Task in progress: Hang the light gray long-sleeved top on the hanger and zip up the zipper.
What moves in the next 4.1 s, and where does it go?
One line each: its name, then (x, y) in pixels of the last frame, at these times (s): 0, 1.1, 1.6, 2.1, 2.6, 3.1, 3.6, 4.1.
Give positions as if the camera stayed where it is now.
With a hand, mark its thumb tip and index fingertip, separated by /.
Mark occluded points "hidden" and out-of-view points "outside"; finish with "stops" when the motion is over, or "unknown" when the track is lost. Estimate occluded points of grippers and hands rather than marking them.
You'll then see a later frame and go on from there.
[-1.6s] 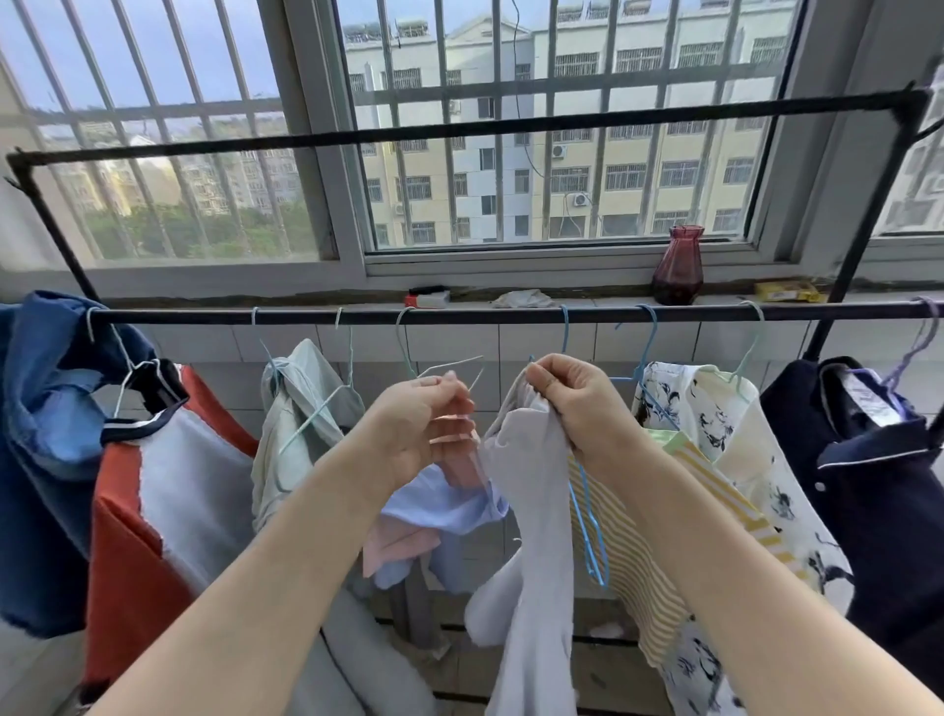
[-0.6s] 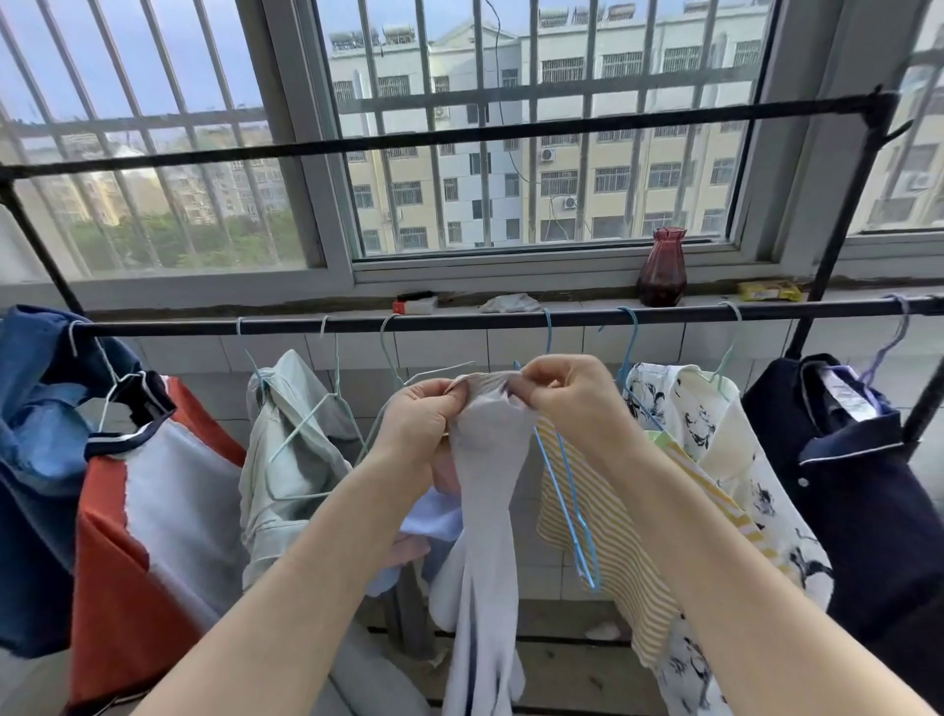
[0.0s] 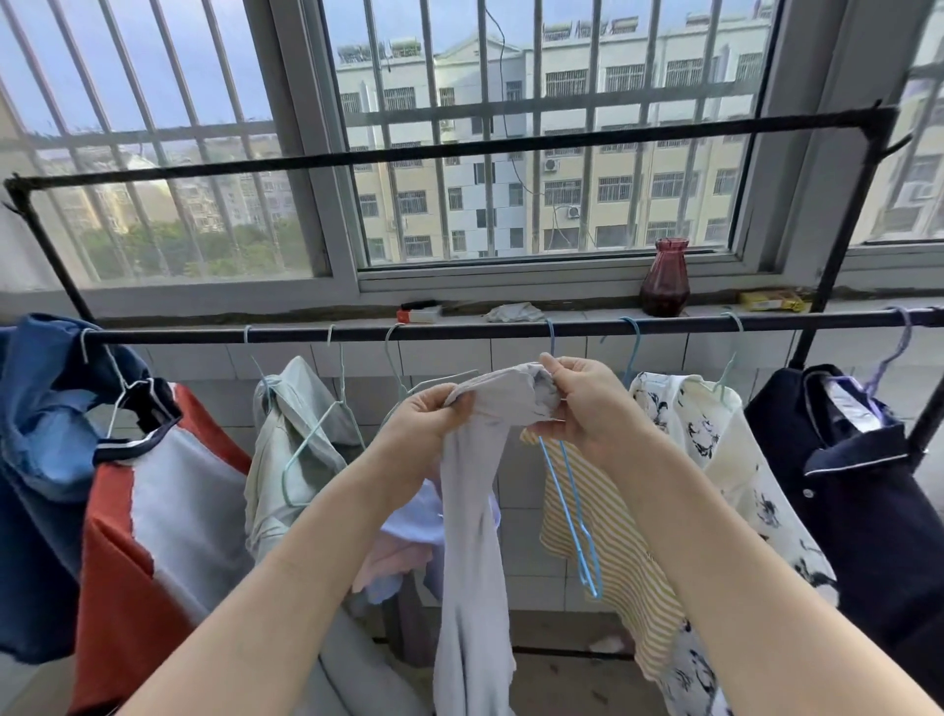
light gray long-sleeved top: (474, 531) (469, 555) (469, 554) (477, 556) (485, 551) (467, 552) (475, 559) (511, 594)
left hand: (482, 390)/(488, 401) (506, 418)/(511, 386) (457, 378)/(471, 389) (481, 387)/(486, 388) (478, 378)/(490, 387) (474, 369)/(479, 389) (468, 342)/(485, 368) (498, 451)/(496, 433)
right hand: (534, 358)/(526, 380) (517, 400)/(514, 372) (554, 435)/(522, 397) (540, 416)/(527, 373) (524, 378)/(518, 388) (535, 369)/(531, 356) (495, 452)/(495, 441) (506, 435)/(502, 451)

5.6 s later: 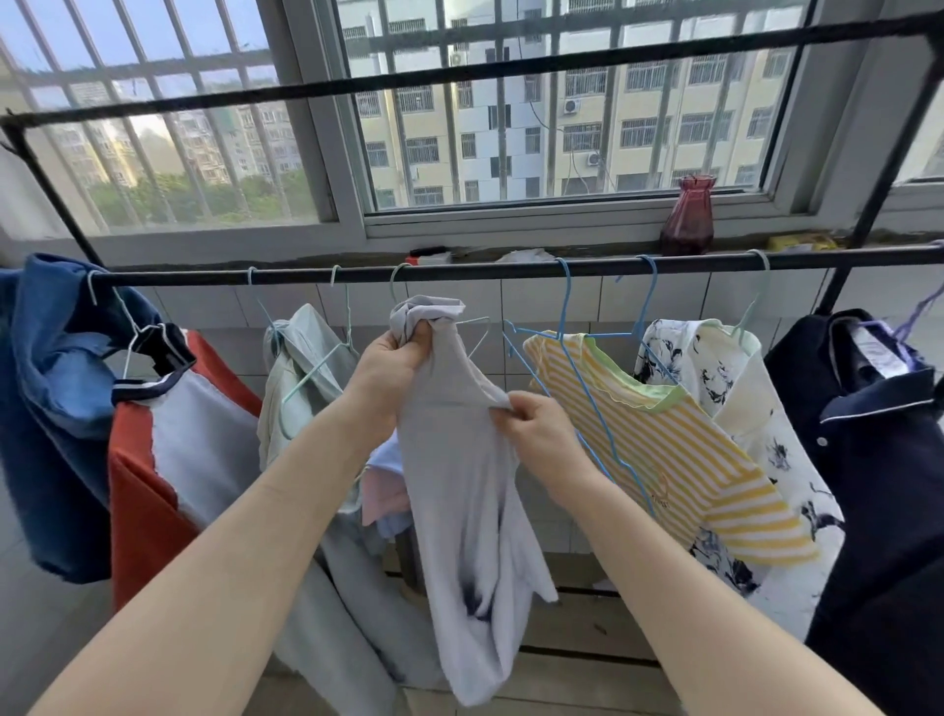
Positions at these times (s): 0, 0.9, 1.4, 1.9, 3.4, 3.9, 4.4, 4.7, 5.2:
light gray long-sleeved top: (465, 502) (488, 518) (493, 506) (551, 519) (492, 513) (502, 494) (538, 514) (543, 514) (502, 491)
left hand: (432, 323)/(446, 329) (471, 369)/(488, 371) (450, 372)/(447, 403) (500, 421)/(498, 449) (436, 330)/(455, 357) (465, 352)/(479, 377) (477, 348)/(489, 375) (506, 380)/(502, 394) (451, 346)/(454, 355)
right hand: (492, 411)/(514, 427) (509, 453)/(515, 451) (555, 370)/(549, 376) (532, 354)/(530, 368) (516, 384)/(524, 403) (521, 323)/(523, 350) (515, 320)/(524, 352) (520, 320)/(530, 353) (536, 335)/(544, 371)

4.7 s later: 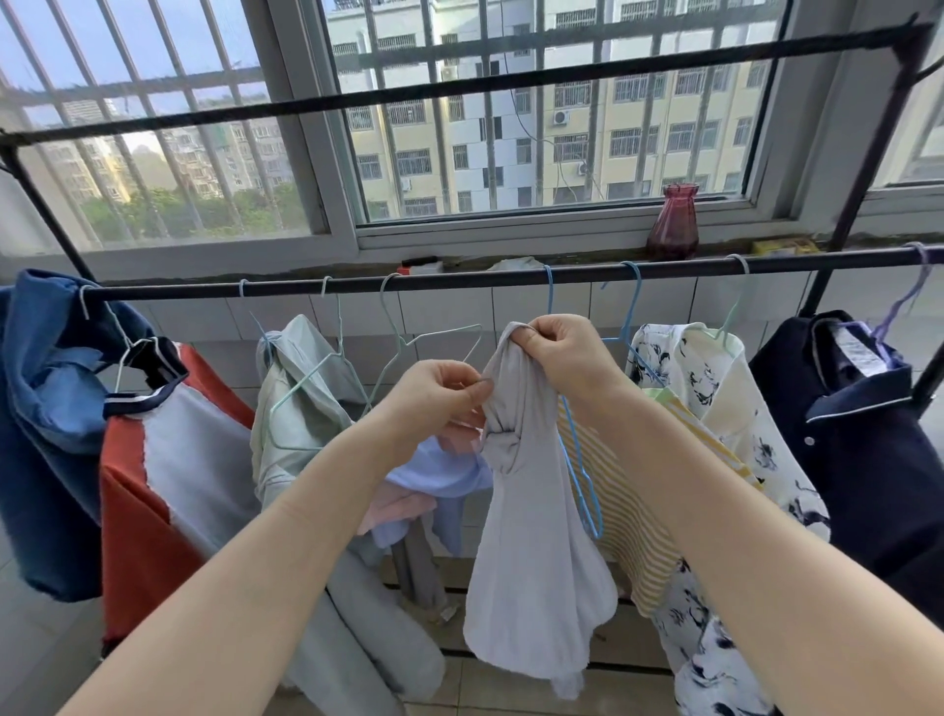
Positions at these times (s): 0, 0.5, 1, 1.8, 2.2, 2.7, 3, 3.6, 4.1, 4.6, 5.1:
light gray long-sleeved top: (534, 517) (494, 495) (457, 511) (525, 525) (490, 514) (486, 509) (500, 516) (488, 510) (477, 514) (461, 522) (516, 521)
left hand: (496, 385)/(492, 399) (441, 352)/(444, 361) (460, 348)/(469, 358) (480, 368)/(491, 390) (455, 330)/(472, 345) (453, 331)/(475, 344) (465, 357)/(470, 388) (452, 349)/(471, 364) (449, 345)/(466, 361) (443, 348)/(457, 368) (473, 359)/(486, 381)
right hand: (508, 325)/(519, 358) (525, 340)/(534, 375) (478, 394)/(503, 403) (528, 323)/(526, 339) (510, 349)/(518, 342) (500, 337)/(505, 359) (506, 325)/(503, 339) (501, 375)/(505, 367) (495, 360)/(497, 371) (485, 367)/(488, 376) (509, 310)/(503, 333)

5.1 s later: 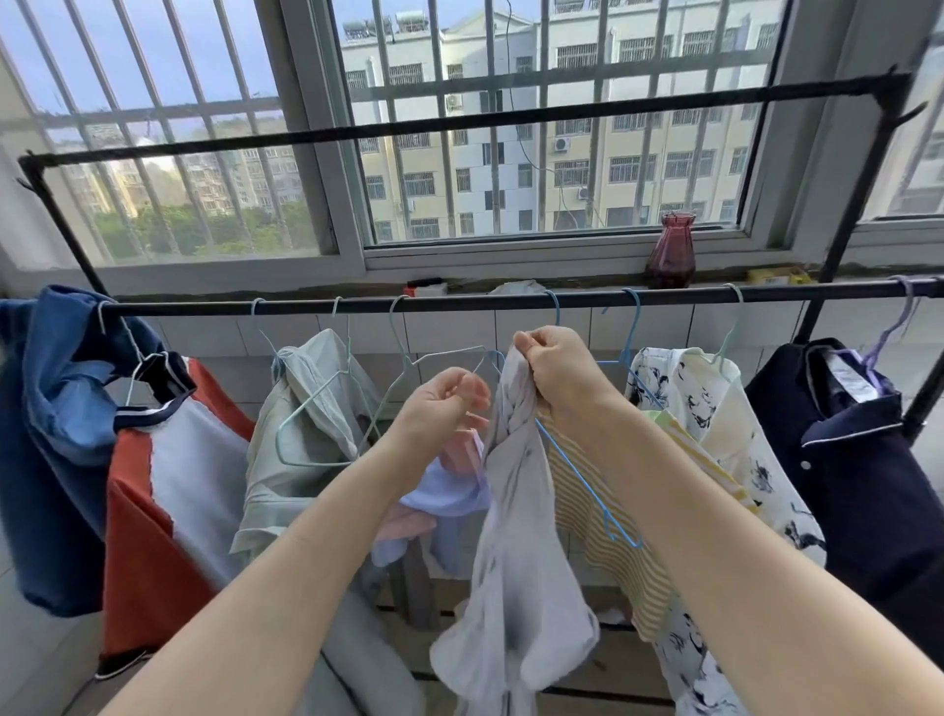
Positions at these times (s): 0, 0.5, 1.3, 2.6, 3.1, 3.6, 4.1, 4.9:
light gray long-sleeved top: (519, 539) (499, 540) (492, 514) (520, 510) (504, 526) (487, 514) (509, 506) (496, 469)
left hand: (479, 379)/(491, 401) (471, 360)/(493, 372) (493, 378)/(493, 386) (470, 366)/(469, 365) (471, 359)/(476, 360) (472, 343)/(474, 354) (461, 332)/(468, 339) (491, 376)/(492, 395)
right hand: (514, 332)/(508, 355) (510, 344)/(514, 354) (519, 347)/(520, 360) (552, 330)/(536, 342) (495, 367)/(505, 371) (523, 336)/(509, 356) (513, 356)/(510, 373) (540, 268)/(527, 279)

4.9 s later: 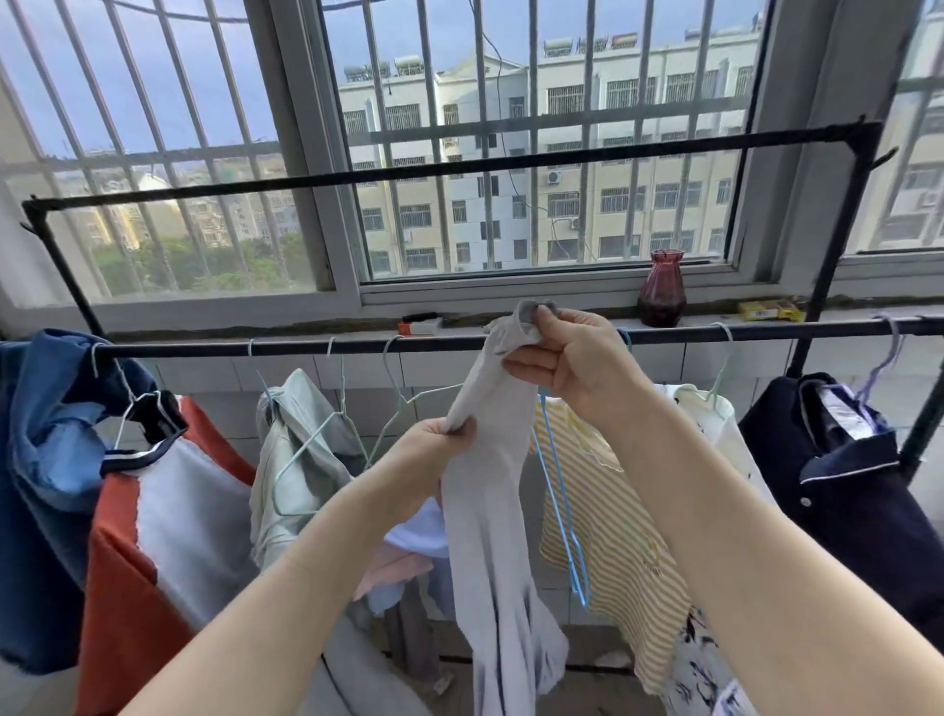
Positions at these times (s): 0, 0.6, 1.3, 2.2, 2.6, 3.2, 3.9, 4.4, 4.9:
light gray long-sleeved top: (491, 517) (497, 586) (493, 570) (504, 570) (488, 572) (549, 586) (479, 578) (471, 576) (443, 604)
left hand: (486, 419)/(487, 438) (508, 472)/(510, 459) (436, 404)/(455, 411) (457, 423)/(461, 430) (463, 399)/(470, 407) (467, 440)/(473, 446) (480, 426)/(487, 438) (453, 426)/(467, 435) (435, 403)/(449, 416)
right hand: (533, 313)/(520, 324) (503, 420)/(489, 425) (497, 449)/(523, 481) (529, 442)/(526, 439) (491, 502)/(504, 522) (487, 419)/(504, 446) (511, 459)/(516, 471) (528, 457)/(515, 444) (472, 566)/(484, 575)

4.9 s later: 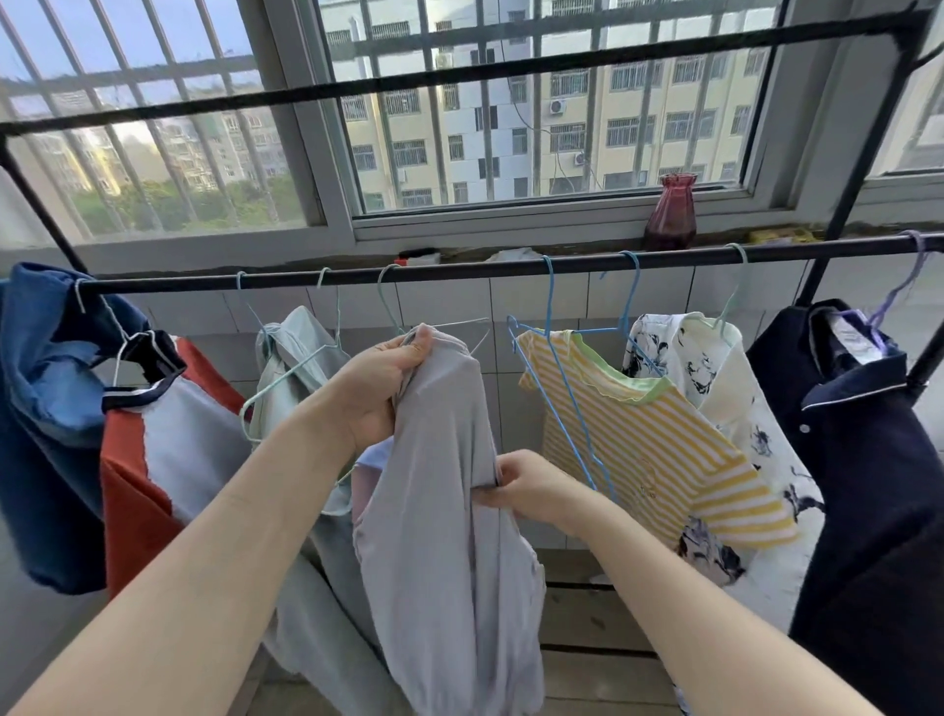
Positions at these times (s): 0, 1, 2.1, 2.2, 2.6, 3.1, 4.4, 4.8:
light gray long-sleeved top: (445, 524) (510, 512) (513, 495) (517, 502) (487, 497) (460, 494) (503, 540) (512, 551)
blue wire hanger: (563, 391) (563, 391) (563, 391) (563, 391) (567, 395) (546, 388) (456, 431) (516, 428)
left hand: (432, 330)/(448, 344) (503, 420)/(498, 418) (508, 410)/(510, 392) (525, 417)/(522, 411) (497, 380)/(487, 392) (481, 382)/(468, 384) (495, 423)/(493, 425) (428, 401)/(419, 386)
right hand: (473, 491)/(485, 500) (486, 406)/(492, 408) (507, 361)/(528, 386) (502, 364)/(520, 381) (544, 381)/(554, 353) (543, 368)/(556, 352) (498, 399)/(488, 410) (543, 393)/(541, 411)

